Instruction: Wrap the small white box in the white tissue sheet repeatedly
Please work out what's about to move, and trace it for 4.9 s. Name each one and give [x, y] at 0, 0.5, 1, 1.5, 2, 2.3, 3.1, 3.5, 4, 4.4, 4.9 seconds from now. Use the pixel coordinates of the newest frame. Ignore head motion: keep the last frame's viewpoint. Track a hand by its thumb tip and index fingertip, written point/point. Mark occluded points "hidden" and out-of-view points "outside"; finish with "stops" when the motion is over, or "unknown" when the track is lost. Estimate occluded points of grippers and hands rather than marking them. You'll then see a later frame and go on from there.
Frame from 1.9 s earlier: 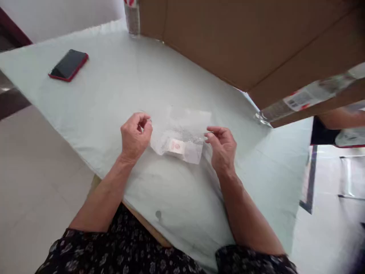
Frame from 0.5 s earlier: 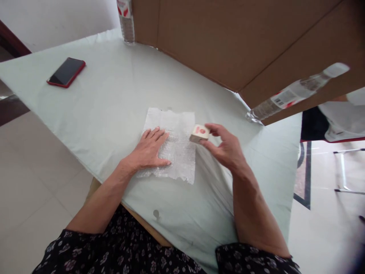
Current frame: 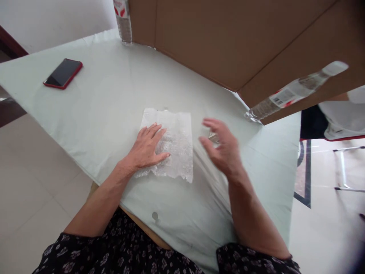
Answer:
small white box with red logo: [214, 139] [214, 139] [214, 139] [214, 139] [218, 135] [177, 137] [165, 144] [165, 144] [165, 144] [165, 144] [164, 149]
white translucent wrapping sheet: [167, 145] [168, 143] [166, 145] [165, 143] [165, 143] [165, 143] [165, 143] [165, 143] [164, 137] [165, 131] [166, 136]
left hand: [169, 154]/[167, 130] [168, 158]/[164, 134] [153, 139]/[155, 129] [158, 155]/[160, 140] [157, 162]/[158, 138] [159, 162]/[157, 135] [159, 162]/[157, 135] [148, 176]/[153, 153] [156, 161]/[160, 154] [162, 140]/[160, 142] [160, 144]/[157, 147]
right hand: [201, 137]/[200, 122] [181, 129]/[182, 120] [180, 130]/[183, 121] [181, 129]/[183, 120] [215, 139]/[220, 129] [181, 143]/[181, 129] [166, 150]/[164, 136] [175, 159]/[176, 141] [175, 158]/[173, 159] [171, 140]/[174, 142] [170, 143]/[171, 146]

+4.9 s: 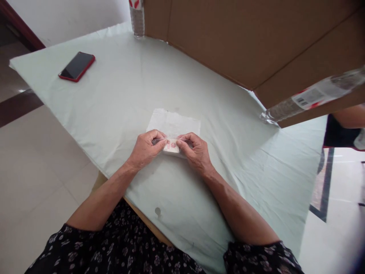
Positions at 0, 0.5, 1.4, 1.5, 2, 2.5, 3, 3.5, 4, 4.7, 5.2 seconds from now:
small white box with red logo: [171, 146] [172, 147] hidden hidden hidden hidden hidden hidden [177, 148] [178, 151] hidden
white translucent wrapping sheet: [173, 133] [173, 133] [173, 133] [174, 133] [176, 132] [177, 131] [181, 132] [184, 132] [184, 138] [181, 135] [176, 133]
left hand: [167, 141]/[164, 144] [169, 141]/[165, 144] [151, 145]/[145, 138] [156, 145]/[151, 141] [159, 144]/[157, 143] [159, 141]/[159, 141] [165, 138]/[161, 137] [168, 144]/[172, 143] [169, 145]/[172, 145] [173, 145]/[172, 146] [170, 150]/[175, 143]
right hand: [177, 140]/[178, 144] [180, 147]/[177, 145] [169, 151]/[165, 145] [169, 151]/[165, 145] [169, 151]/[164, 144] [169, 150]/[164, 145] [169, 153]/[166, 148] [174, 156]/[168, 151] [200, 148]/[201, 145] [186, 145]/[195, 127] [181, 149]/[181, 130]

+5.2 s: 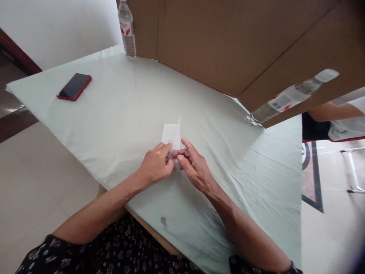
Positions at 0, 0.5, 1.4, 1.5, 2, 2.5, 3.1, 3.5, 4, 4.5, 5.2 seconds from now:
small white box with red logo: hidden hidden hidden hidden hidden hidden [172, 163] [172, 161] [171, 157] stops
white translucent wrapping sheet: [172, 142] [173, 142] [173, 143] [172, 143] [172, 143] [172, 144] [171, 162] [171, 159] [171, 151] stops
left hand: [169, 158]/[173, 151] [171, 156]/[172, 145] [170, 158]/[178, 149] [170, 158]/[177, 151] [170, 158]/[177, 153] [169, 156]/[174, 153] [162, 161]/[168, 154] [163, 160]/[170, 150] [173, 151]/[173, 147] [173, 159]/[166, 135] [173, 154]/[167, 135]
right hand: [178, 157]/[177, 139] [182, 157]/[178, 138] [179, 144]/[178, 130] [180, 140]/[181, 129] [172, 133]/[175, 134] [171, 131]/[172, 132] [176, 168]/[170, 163] [177, 160]/[170, 155] [175, 154]/[173, 137] [173, 158]/[173, 144] [173, 157]/[177, 133]

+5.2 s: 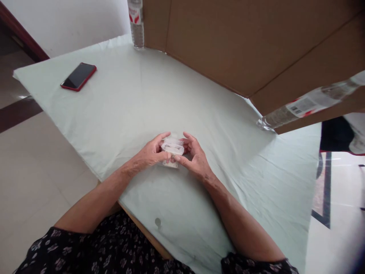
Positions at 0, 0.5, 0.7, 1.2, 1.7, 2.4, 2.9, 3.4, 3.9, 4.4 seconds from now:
left hand: [174, 155]/[170, 133] [175, 157]/[172, 134] [176, 159]/[174, 135] [173, 148]/[173, 143] [170, 144]/[172, 144] [155, 139]/[161, 131] [153, 145]/[149, 132] [90, 153]/[76, 141] [152, 132]/[152, 124] [119, 167]/[114, 150]
right hand: [174, 157]/[181, 132] [180, 144]/[179, 132] [180, 141]/[180, 130] [177, 149]/[173, 144] [176, 159]/[177, 143] [177, 159]/[181, 133] [197, 140]/[192, 132] [201, 137]/[195, 132] [193, 145]/[192, 135] [196, 172]/[196, 158]

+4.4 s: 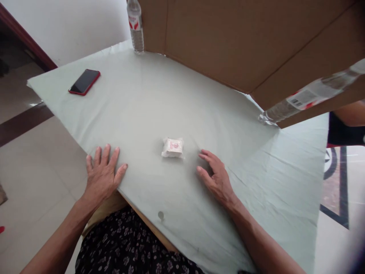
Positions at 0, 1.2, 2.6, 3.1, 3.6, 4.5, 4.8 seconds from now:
small white box with red logo: [175, 147] [174, 150] [173, 167] [179, 158] [179, 144] stops
white translucent wrapping sheet: [173, 148] [173, 151] [187, 157] [181, 146] [184, 141] [181, 135] [179, 137]
left hand: [124, 164]/[118, 150] [168, 159]/[175, 130] [181, 167]/[185, 153] [176, 151]/[180, 135] [176, 147]/[172, 136] [171, 146]/[173, 132] [161, 147]/[166, 132]
right hand: [197, 168]/[197, 155] [177, 151]/[174, 150] [210, 124]/[206, 128] [177, 148]/[186, 144] [195, 135]/[195, 140] [189, 138]/[192, 126] [191, 154]/[185, 150]

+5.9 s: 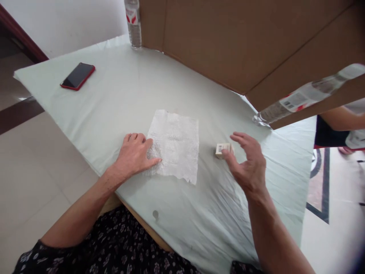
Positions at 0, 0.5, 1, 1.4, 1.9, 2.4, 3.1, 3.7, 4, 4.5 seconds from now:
small white box with red logo: [224, 151] [224, 151] [224, 151] [224, 151] [206, 143] [165, 145] stops
white translucent wrapping sheet: [173, 146] [171, 145] [167, 143] [167, 145] [167, 145] [167, 145] [167, 145] [166, 137] stops
left hand: [157, 157]/[151, 147] [149, 144]/[150, 136] [149, 142]/[153, 133] [161, 159]/[161, 134] [161, 161]/[160, 133] [162, 162]/[161, 131] [149, 172]/[156, 150] [153, 152]/[156, 150] [162, 147]/[161, 143] [167, 141]/[162, 144]
right hand: [221, 149]/[226, 137] [171, 163]/[171, 147] [169, 166]/[169, 149] [196, 149]/[193, 141] [207, 149]/[210, 137] [168, 151]/[165, 138] [182, 148]/[180, 145] [180, 157]/[177, 159] [177, 144]/[179, 147] [175, 142]/[178, 145]

